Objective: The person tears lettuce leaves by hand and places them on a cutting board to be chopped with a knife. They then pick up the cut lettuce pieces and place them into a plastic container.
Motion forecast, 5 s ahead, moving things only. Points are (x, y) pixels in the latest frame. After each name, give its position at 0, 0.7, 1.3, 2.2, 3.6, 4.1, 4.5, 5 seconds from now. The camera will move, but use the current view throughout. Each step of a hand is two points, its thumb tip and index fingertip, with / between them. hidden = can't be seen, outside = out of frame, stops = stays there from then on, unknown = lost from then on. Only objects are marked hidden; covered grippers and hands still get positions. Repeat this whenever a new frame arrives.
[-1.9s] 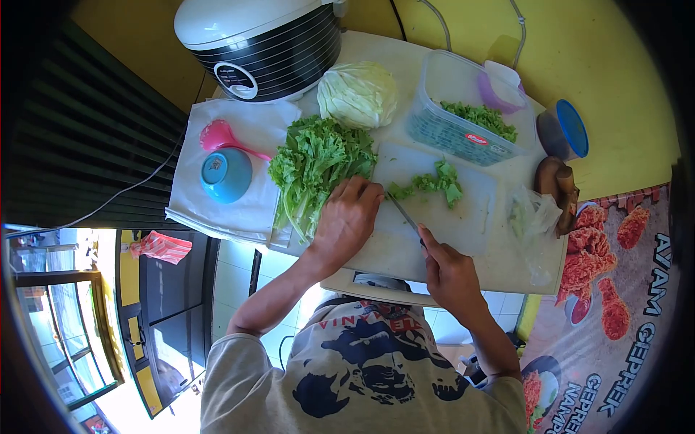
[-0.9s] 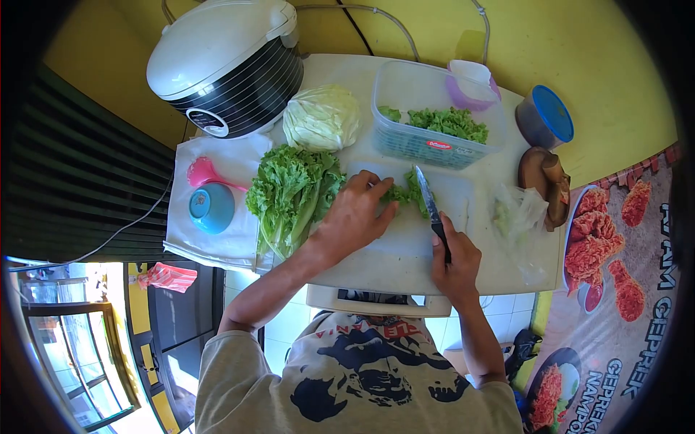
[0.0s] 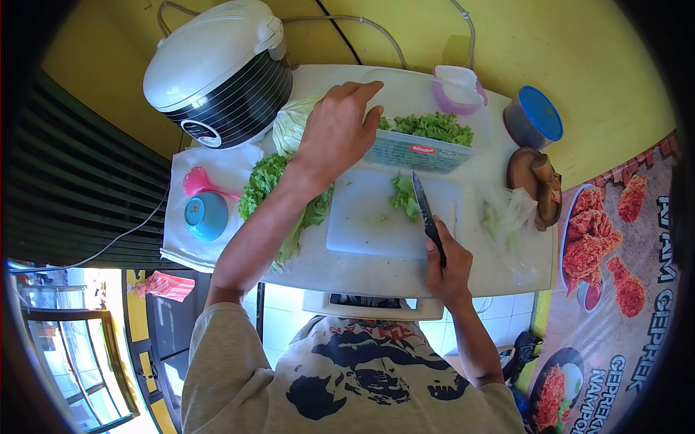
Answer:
black-handled kitchen knife: (427, 215) (434, 211) (435, 214) (433, 212) (379, 221) (381, 220) (374, 212) (397, 226)
small leafy lettuce piece: (399, 195) (396, 194) (409, 151) (388, 184) (363, 194) stops
left hand: (375, 106)/(378, 84) (384, 203)/(385, 192) (402, 163)/(409, 139) (381, 191)/(382, 165) (352, 197)/(351, 188) (351, 198)/(351, 193) (351, 197)/(349, 186) (351, 202)/(350, 195)
right hand: (430, 242)/(435, 216) (434, 239)/(439, 216) (436, 240)/(442, 214) (434, 240)/(440, 218) (395, 261)/(386, 228) (398, 258)/(388, 225) (392, 251)/(381, 216) (411, 258)/(404, 227)

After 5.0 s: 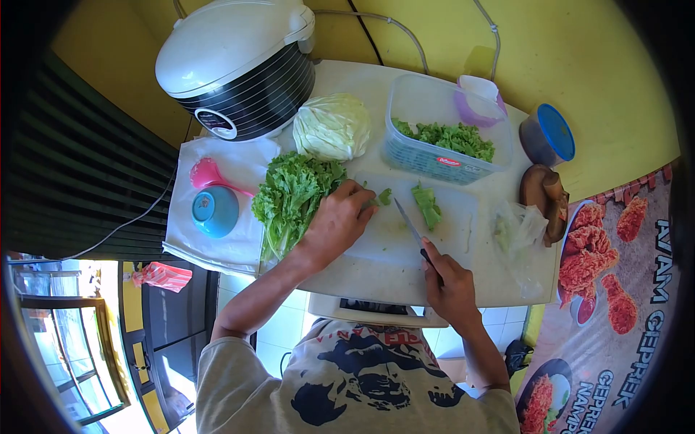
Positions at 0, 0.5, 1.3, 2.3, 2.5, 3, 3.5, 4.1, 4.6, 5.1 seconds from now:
black-handled kitchen knife: (416, 235) (432, 228) (443, 224) (458, 223) (458, 224) (453, 224) (411, 241) (419, 234) (409, 235) (412, 235)
lettuce piece with stalk: (426, 204) (426, 204) (426, 204) (426, 205) (426, 205) (387, 215) (386, 213) stops
left hand: (372, 208)/(371, 200) (385, 200)/(389, 192) (400, 195)/(398, 187) (413, 203)/(414, 190) (416, 203)/(416, 192) (384, 224)/(384, 209) (374, 218)/(373, 208) (369, 223)/(381, 213) (363, 228)/(379, 216) (370, 232)/(381, 219)
right hand: (426, 267)/(424, 238) (435, 256)/(441, 229) (446, 252)/(451, 227) (453, 253)/(467, 225) (453, 253)/(468, 223) (452, 252)/(467, 223) (424, 269)/(420, 242) (430, 265)/(427, 237) (427, 266)/(418, 238) (433, 264)/(423, 239)

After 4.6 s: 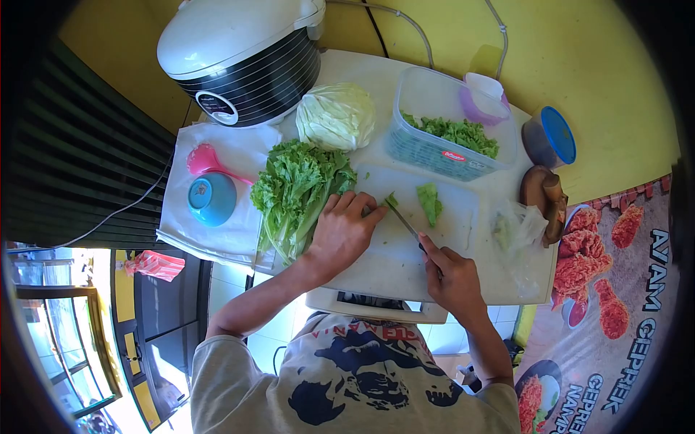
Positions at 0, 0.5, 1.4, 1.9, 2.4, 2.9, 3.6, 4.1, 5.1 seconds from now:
black-handled kitchen knife: (410, 229) (414, 230) (407, 230) (405, 226) (408, 229) (403, 234) (408, 229) (400, 243) (430, 207)
lettuce piece with stalk: (388, 202) (388, 202) (385, 201) (383, 201) (379, 212) (379, 208) (375, 214) (373, 213) (380, 209)
left hand: (364, 220)/(380, 209) (371, 224)/(383, 212) (370, 227)/(380, 210) (364, 228)/(379, 208) (373, 231)/(379, 204) (372, 238)/(375, 214) (369, 246)/(370, 211) (368, 250)/(369, 221) (372, 227)/(373, 211)
right hand: (427, 262)/(420, 232) (433, 259)/(425, 234) (427, 263)/(418, 234) (424, 255)/(415, 227) (423, 261)/(419, 233) (419, 265)/(412, 236) (423, 260)/(418, 230) (419, 275)/(411, 247) (439, 235)/(436, 207)

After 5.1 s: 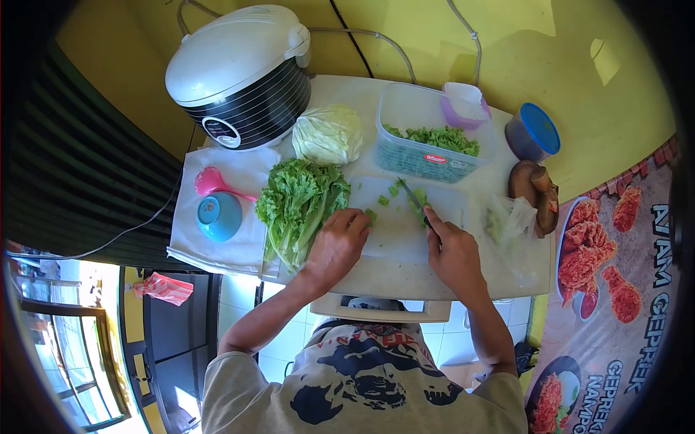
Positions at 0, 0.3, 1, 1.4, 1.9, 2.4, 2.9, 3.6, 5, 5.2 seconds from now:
black-handled kitchen knife: (419, 208) (408, 226) (437, 215) (438, 217) (446, 216) (447, 215) (443, 216) (410, 232) (403, 231) (400, 236)
lettuce piece with stalk: (372, 214) (375, 210) (381, 207) (411, 143) hidden hidden hidden hidden hidden hidden
torn lettuce leaf piece: (419, 204) (419, 204) (419, 204) (419, 204) (423, 211) (417, 210) (367, 199) (381, 215) (372, 218) (375, 216)
left hand: (367, 232)/(367, 217) (370, 222)/(367, 189) (378, 208)/(384, 200) (410, 147)/(412, 135) (421, 195)/(425, 179) (407, 207)/(413, 194) (377, 202)/(385, 171) (372, 221)/(370, 212) (370, 228)/(373, 217) (372, 225)/(373, 211)
right hand: (431, 234)/(425, 208) (425, 252)/(417, 225) (442, 240)/(445, 214) (442, 241)/(446, 214) (446, 242)/(456, 215) (446, 242)/(454, 216) (444, 243)/(450, 218) (422, 259)/(419, 231) (415, 262)/(410, 232) (413, 269)/(408, 238)

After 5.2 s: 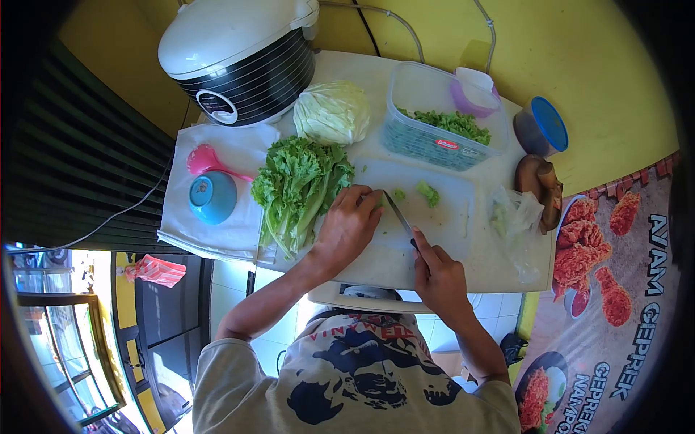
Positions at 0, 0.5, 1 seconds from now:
left hand: (377, 210)/(378, 196) (364, 219)/(371, 209) (363, 220)/(371, 210)

